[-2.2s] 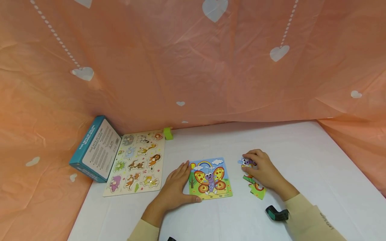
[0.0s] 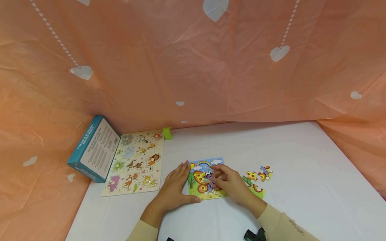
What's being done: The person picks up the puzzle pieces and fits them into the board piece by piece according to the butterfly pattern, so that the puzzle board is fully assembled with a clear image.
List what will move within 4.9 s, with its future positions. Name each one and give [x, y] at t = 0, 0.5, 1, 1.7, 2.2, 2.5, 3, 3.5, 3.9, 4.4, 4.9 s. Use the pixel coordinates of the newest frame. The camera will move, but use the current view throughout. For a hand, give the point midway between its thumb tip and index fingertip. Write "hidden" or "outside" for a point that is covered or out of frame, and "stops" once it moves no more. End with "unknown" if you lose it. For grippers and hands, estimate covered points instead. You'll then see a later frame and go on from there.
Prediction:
butterfly lower body puzzle piece: [265, 173] [265, 173] [265, 173] [265, 173] [265, 173] [265, 173] [265, 173] [265, 173] [266, 172] [265, 169] [261, 166]
right hand: [209, 174] [207, 180] [204, 188] [203, 189] [210, 176] [224, 167] [258, 155] [266, 154] [259, 172] [258, 168] [255, 164]

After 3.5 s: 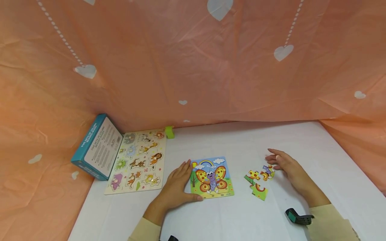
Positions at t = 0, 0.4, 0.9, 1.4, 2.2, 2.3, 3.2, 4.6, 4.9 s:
butterfly lower body puzzle piece: [268, 173] [269, 171] [268, 168] [264, 165] [236, 176] [231, 179] [215, 188] [213, 190] [213, 190]
right hand: [269, 153] [261, 171] [260, 168] [258, 163] [236, 173] [231, 176] [217, 190] [211, 201] [213, 200]

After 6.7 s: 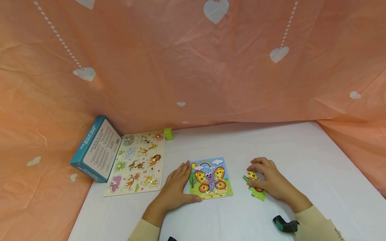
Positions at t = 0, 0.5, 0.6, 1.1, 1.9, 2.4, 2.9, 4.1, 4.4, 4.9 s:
yellow wing and tree puzzle piece: [251, 177] [253, 175] [253, 175] [251, 175] [223, 184] [213, 187] [201, 181] [197, 179] stops
right hand: [245, 178] [248, 177] [248, 177] [246, 172] [227, 182] [215, 186] [204, 180] [196, 187] stops

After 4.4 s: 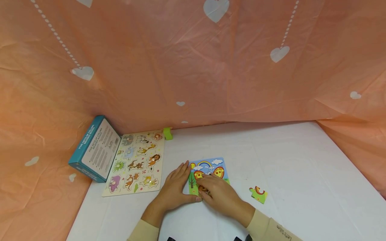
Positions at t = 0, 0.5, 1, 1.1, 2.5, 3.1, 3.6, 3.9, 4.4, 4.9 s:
green corner puzzle piece: [259, 195] [259, 195] [259, 195] [259, 195] [259, 195] [258, 190] [255, 187] [244, 186] [231, 187] [216, 188]
right hand: [196, 187] [195, 187] [198, 183] [199, 182] [255, 175] [253, 191] [247, 183] [242, 184] [230, 187] [216, 186]

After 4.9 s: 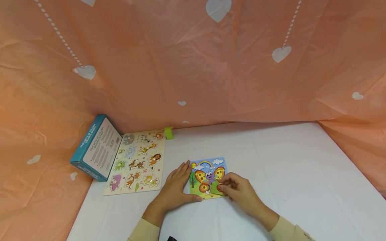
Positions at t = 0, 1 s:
green corner puzzle piece: [217, 187] [198, 191]
right hand: [216, 186] [196, 183]

